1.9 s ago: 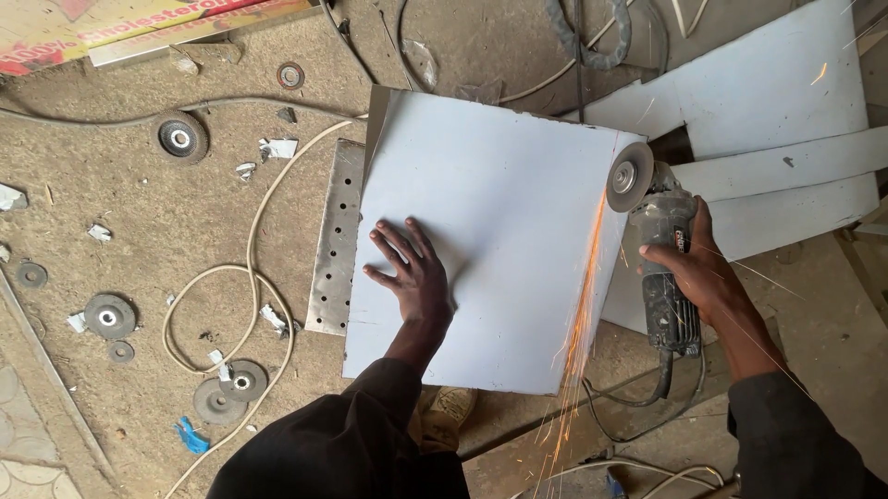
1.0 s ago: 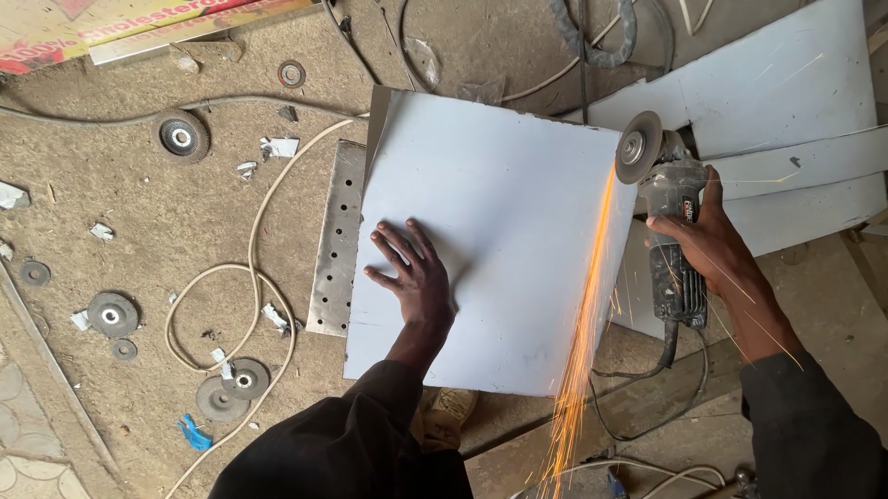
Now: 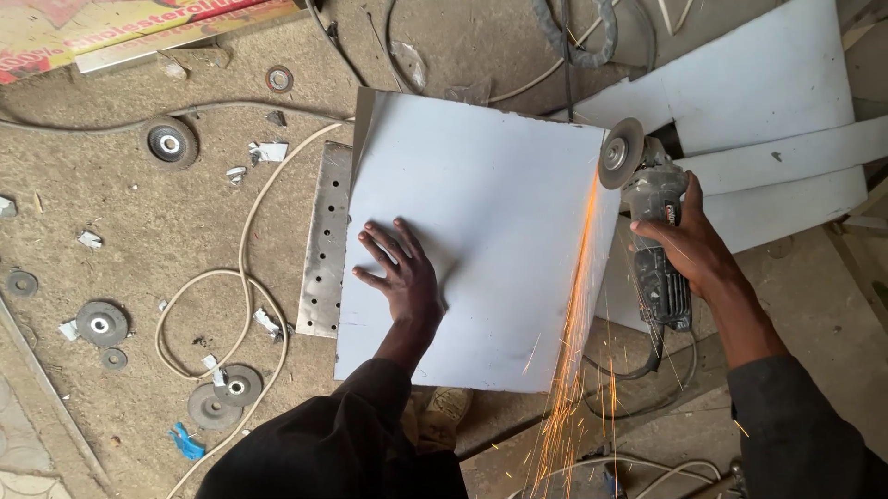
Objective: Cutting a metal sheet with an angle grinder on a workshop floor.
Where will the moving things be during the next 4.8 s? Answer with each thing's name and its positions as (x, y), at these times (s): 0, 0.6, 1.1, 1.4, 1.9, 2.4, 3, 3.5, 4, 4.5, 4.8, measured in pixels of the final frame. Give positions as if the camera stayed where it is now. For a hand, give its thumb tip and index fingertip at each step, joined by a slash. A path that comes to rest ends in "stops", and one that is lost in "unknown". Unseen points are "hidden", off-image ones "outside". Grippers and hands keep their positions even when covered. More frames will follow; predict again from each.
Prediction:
angle grinder: (653, 219) (653, 256) (653, 255) (653, 237) (651, 223) (656, 217) (656, 217) (668, 306) (653, 483) outside outside
large rectangular metal sheet: (472, 243) (472, 243) (472, 243) (472, 243) (472, 243) (472, 243) (472, 243) (472, 243) (475, 263) (498, 300) (487, 301)
left hand: (416, 266)/(394, 221) (423, 305)/(398, 225) (435, 303)/(394, 223) (428, 285)/(394, 222) (423, 284)/(394, 222) (404, 259)/(393, 222) (413, 262)/(395, 221) (434, 310)/(402, 227) (463, 385)/(488, 350) (434, 346)/(443, 331) unknown
right hand: (638, 222)/(694, 174) (624, 266)/(683, 214) (633, 257)/(659, 212) (633, 241)/(660, 195) (634, 223)/(689, 177) (637, 215)/(684, 167) (638, 215)/(669, 164) (644, 302)/(689, 255) (645, 483)/(672, 429) outside/(736, 492) outside

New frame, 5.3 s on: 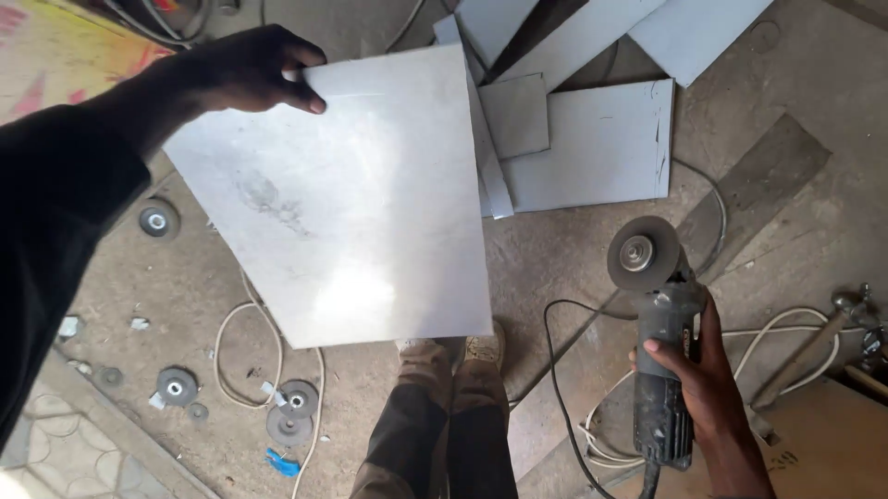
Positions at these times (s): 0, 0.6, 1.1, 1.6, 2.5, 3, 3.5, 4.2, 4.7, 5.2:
angle grinder: (663, 340) (571, 185) (498, 87) (503, 112) (518, 192) (559, 199) (520, 96) (482, 77) (500, 144) (508, 189)
large rectangular metal sheet: (354, 201) (364, 200) (354, 201) (354, 201) (354, 201) (361, 202) (340, 154) (337, 151) (342, 157) (342, 157)
left hand: (321, 107)/(311, 89) (376, 225)/(357, 143) (371, 232)/(357, 145) (370, 230)/(356, 144) (371, 232)/(356, 144) (432, 337)/(455, 273) (413, 302)/(429, 224) (402, 285)/(406, 201) (402, 288)/(400, 207) (406, 287)/(397, 209)
right hand: (649, 338)/(678, 281) (536, 203)/(595, 130) (508, 123)/(504, 33) (510, 153)/(513, 74) (522, 232)/(528, 168) (546, 230)/(583, 164) (519, 137)/(535, 53) (496, 120)/(486, 38) (512, 183)/(505, 115) (523, 226)/(516, 167)

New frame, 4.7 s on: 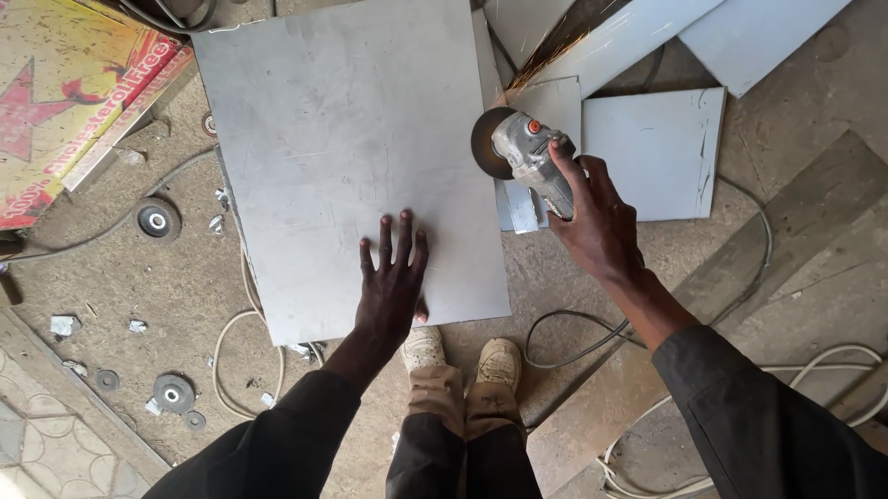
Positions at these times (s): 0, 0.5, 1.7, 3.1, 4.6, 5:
angle grinder: (544, 172) (550, 223) (574, 340) (616, 396) (561, 285) (541, 168)
large rectangular metal sheet: (361, 173) (361, 173) (361, 173) (376, 163) (339, 156) (339, 156)
left hand: (421, 323)/(423, 236) (425, 322)/(419, 236) (428, 321)/(418, 235) (449, 221)/(483, 149) (385, 275)/(353, 171) (373, 271)/(353, 174)
right hand: (555, 217)/(554, 140) (563, 265)/(562, 200) (577, 367)/(576, 326) (598, 430)/(645, 376) (536, 275)/(553, 220) (504, 153)/(542, 108)

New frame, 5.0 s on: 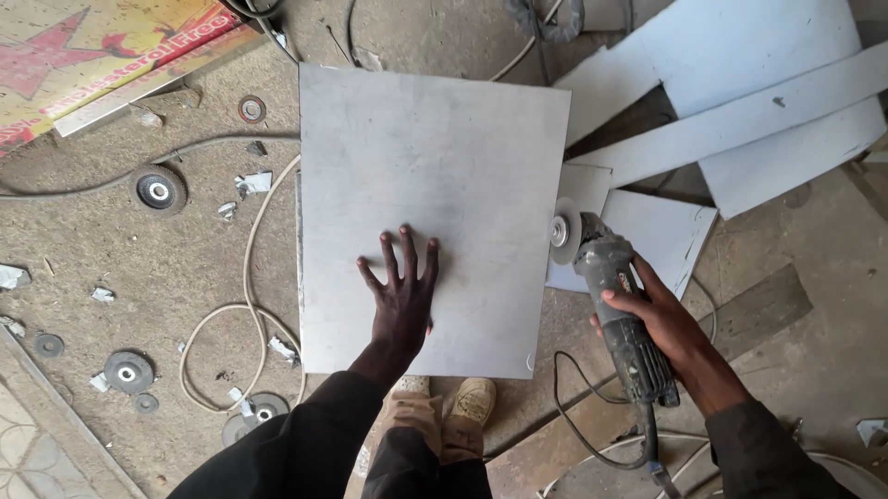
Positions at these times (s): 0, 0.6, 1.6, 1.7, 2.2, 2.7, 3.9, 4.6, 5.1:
angle grinder: (619, 305) (642, 183) (675, 417) (690, 423) (692, 441) (640, 276) (592, 301) (581, 358) (569, 390)
large rectangular metal sheet: (427, 226) (427, 226) (385, 185) (405, 206) (405, 255) (401, 263) stops
left hand: (423, 329)/(435, 245) (426, 327)/(434, 241) (243, 74)/(242, 103) (266, 23)/(259, 59) (509, 167)/(493, 154) (436, 309)/(443, 225) (430, 305)/(438, 221) (430, 304)/(432, 222) (428, 301)/(429, 218)
right hand: (599, 292)/(622, 246) (627, 172)/(629, 132) (675, 415)/(685, 364) (686, 420)/(697, 370) (692, 449)/(698, 387) (633, 315)/(675, 247) (586, 338)/(616, 284) (575, 389)/(598, 346) (568, 419)/(585, 383)

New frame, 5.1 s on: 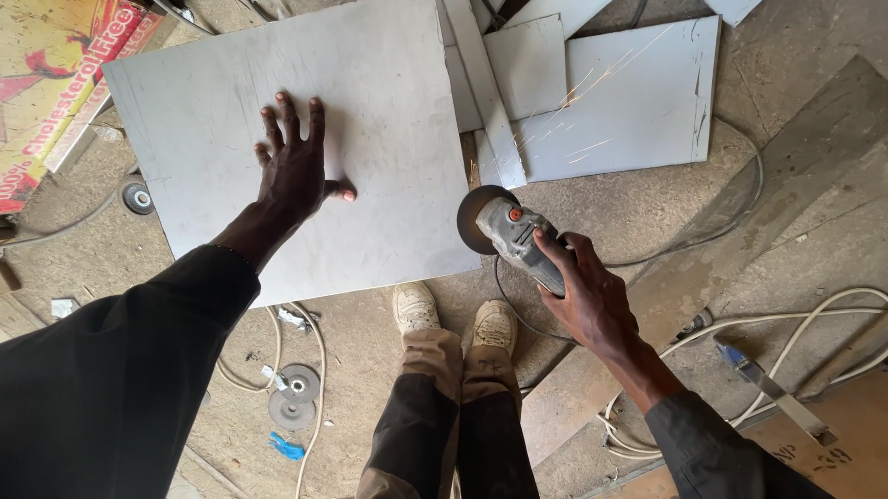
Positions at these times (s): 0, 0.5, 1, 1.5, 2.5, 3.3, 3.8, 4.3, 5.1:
angle grinder: (529, 249) (537, 296) (546, 342) (602, 313) (617, 260) (618, 118) (548, 10) (539, 27) (507, 14)
large rectangular metal sheet: (302, 155) (302, 155) (302, 155) (299, 157) (237, 174) (339, 157) (358, 166) (362, 164) (312, 118)
left hand: (353, 199)/(314, 100) (351, 198)/(310, 98) (350, 196)/(309, 109) (319, 270)/(329, 295) (258, 289)/(264, 279) (271, 200)/(253, 198) (288, 205)/(255, 209) (271, 202)/(233, 203) (510, 145)/(502, 119)
right hand: (545, 288)/(537, 230) (549, 328)/(546, 282) (565, 373)/(554, 326) (606, 356)/(616, 299) (614, 307)/(643, 239) (599, 182)/(670, 75) (531, 73)/outside (516, 74)/outside (470, 60)/outside

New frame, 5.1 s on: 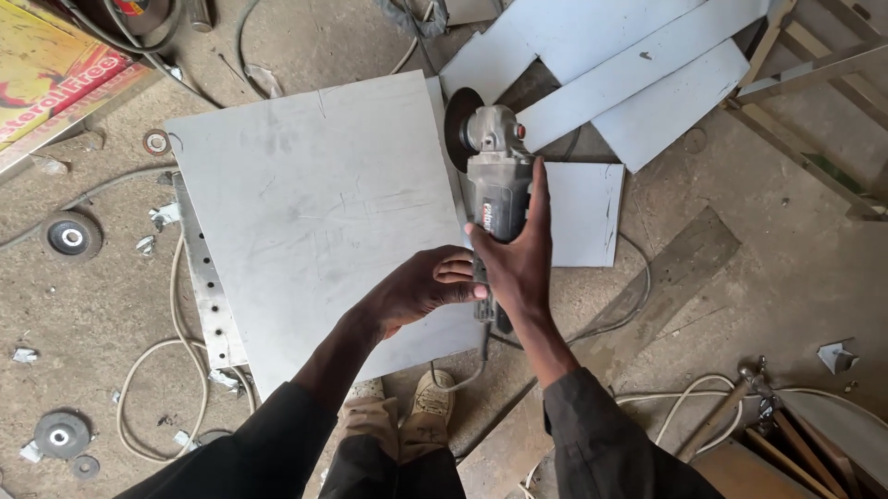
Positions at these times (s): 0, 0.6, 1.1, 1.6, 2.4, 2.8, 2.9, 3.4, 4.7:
angle grinder: (497, 198) (415, 168) (382, 165) (377, 166) (372, 172) (374, 168) (375, 163) (381, 175) (470, 112)
left hand: (493, 291)/(480, 255) (424, 245)/(406, 214) (372, 250)/(351, 210) (370, 248)/(349, 207) (368, 249)/(345, 210) (372, 241)/(349, 204) (369, 242)/(346, 204) (416, 244)/(380, 222) (352, 273)/(328, 183)
right hand: (468, 224)/(543, 153) (493, 235)/(508, 183) unknown

